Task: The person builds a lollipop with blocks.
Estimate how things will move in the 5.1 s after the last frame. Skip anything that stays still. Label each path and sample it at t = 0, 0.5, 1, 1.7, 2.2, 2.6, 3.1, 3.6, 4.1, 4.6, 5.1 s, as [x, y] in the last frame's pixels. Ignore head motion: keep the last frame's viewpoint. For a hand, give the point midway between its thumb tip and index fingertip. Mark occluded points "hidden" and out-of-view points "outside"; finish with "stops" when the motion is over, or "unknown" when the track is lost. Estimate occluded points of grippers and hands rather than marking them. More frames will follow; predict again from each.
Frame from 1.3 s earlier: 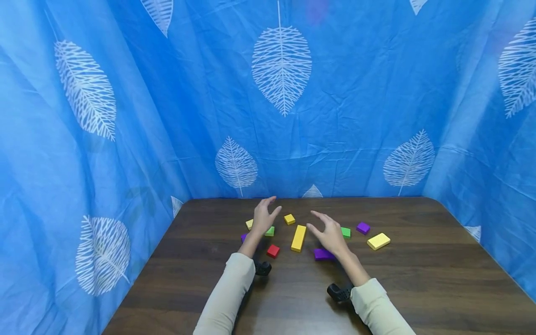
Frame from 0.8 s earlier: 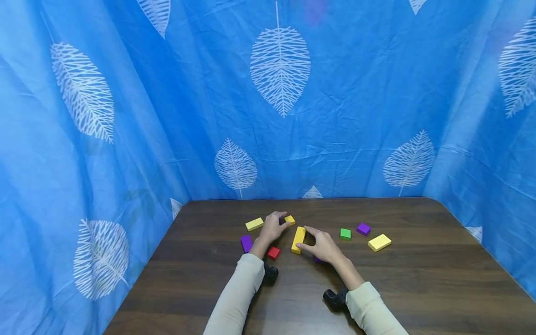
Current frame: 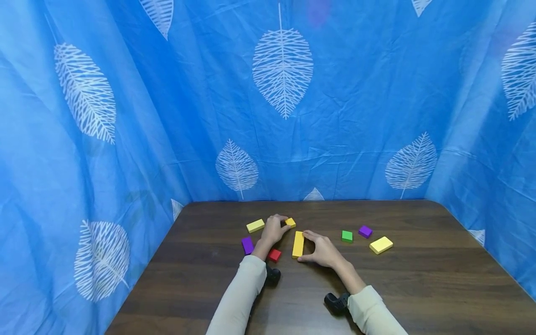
long golden yellow block: [298, 245] [302, 261] [305, 283] [306, 283] [305, 280] stops
small golden yellow square block: [291, 222] [287, 226] [298, 248] [299, 253] stops
left hand: [291, 223] [288, 227] [299, 249] [299, 250] [302, 254] [303, 255] [303, 255] [304, 255] [303, 254] [302, 252] [262, 232]
right hand: [301, 247] [305, 262] [309, 284] [310, 285] [308, 284] [307, 283] [308, 282] [308, 280] [306, 271] stops

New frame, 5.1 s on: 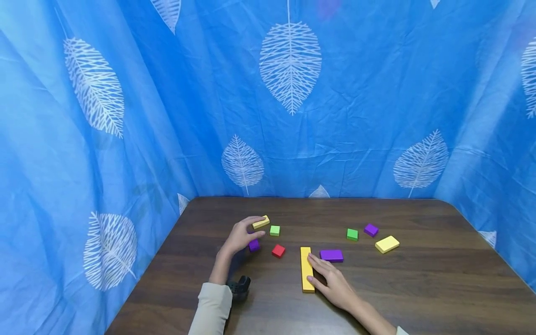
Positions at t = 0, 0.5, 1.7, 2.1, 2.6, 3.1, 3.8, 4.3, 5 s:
purple rectangular block: [254, 245] [253, 242] [254, 245] [270, 224] [301, 239] [301, 242] stops
left hand: [266, 228] [256, 243] [253, 244] [269, 228] [300, 239] [298, 243] [301, 245] [300, 245] [283, 247]

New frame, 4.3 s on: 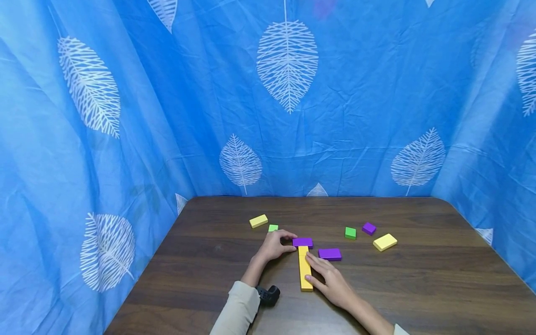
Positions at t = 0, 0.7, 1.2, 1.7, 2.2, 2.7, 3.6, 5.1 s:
red square block: [277, 250] [277, 250] [280, 248] [301, 227] [300, 231] [305, 232] stops
light green square block: [273, 228] [273, 228] [273, 228] [273, 228] [273, 228] [273, 228] [273, 228] [285, 233]
left hand: [299, 244] [281, 246] [283, 246] [303, 227] [301, 231] [305, 232] [305, 230] [286, 230]

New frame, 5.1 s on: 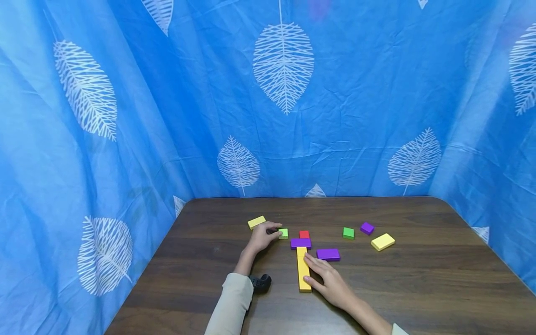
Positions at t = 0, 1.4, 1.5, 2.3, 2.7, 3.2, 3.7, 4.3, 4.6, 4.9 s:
light green square block: [283, 234] [295, 234] stops
pale yellow rectangular block: [256, 221] [256, 221] [256, 221] [258, 222] [268, 227] [273, 231] [273, 231] [278, 232] stops
left hand: [285, 231] [292, 229] [286, 224] [257, 224] [267, 230] [275, 233] [278, 233] [285, 234] stops

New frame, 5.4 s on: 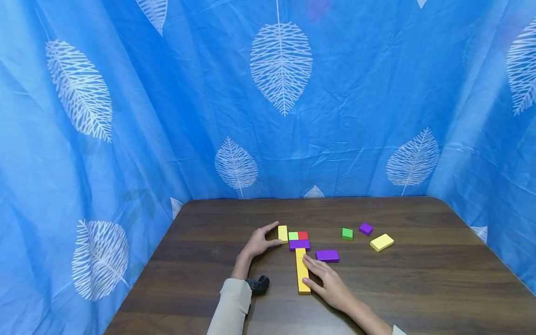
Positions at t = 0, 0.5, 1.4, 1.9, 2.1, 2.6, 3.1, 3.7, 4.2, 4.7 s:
green square block: [347, 234] [347, 234] [347, 234] [347, 234] [347, 234] [347, 234] [347, 234] [346, 233] [345, 234] [336, 240]

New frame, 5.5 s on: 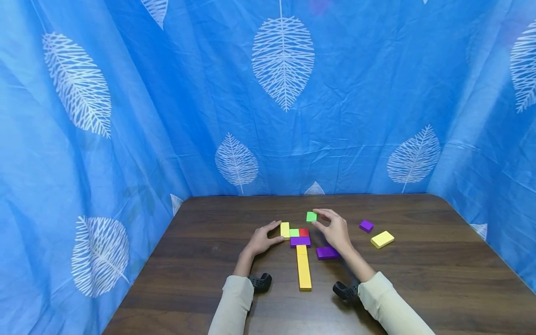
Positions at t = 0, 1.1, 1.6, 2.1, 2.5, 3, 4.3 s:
green square block: [312, 217] [295, 223] stops
right hand: [315, 217] [299, 222] [298, 222] [298, 223] [297, 224] [301, 221] [373, 223]

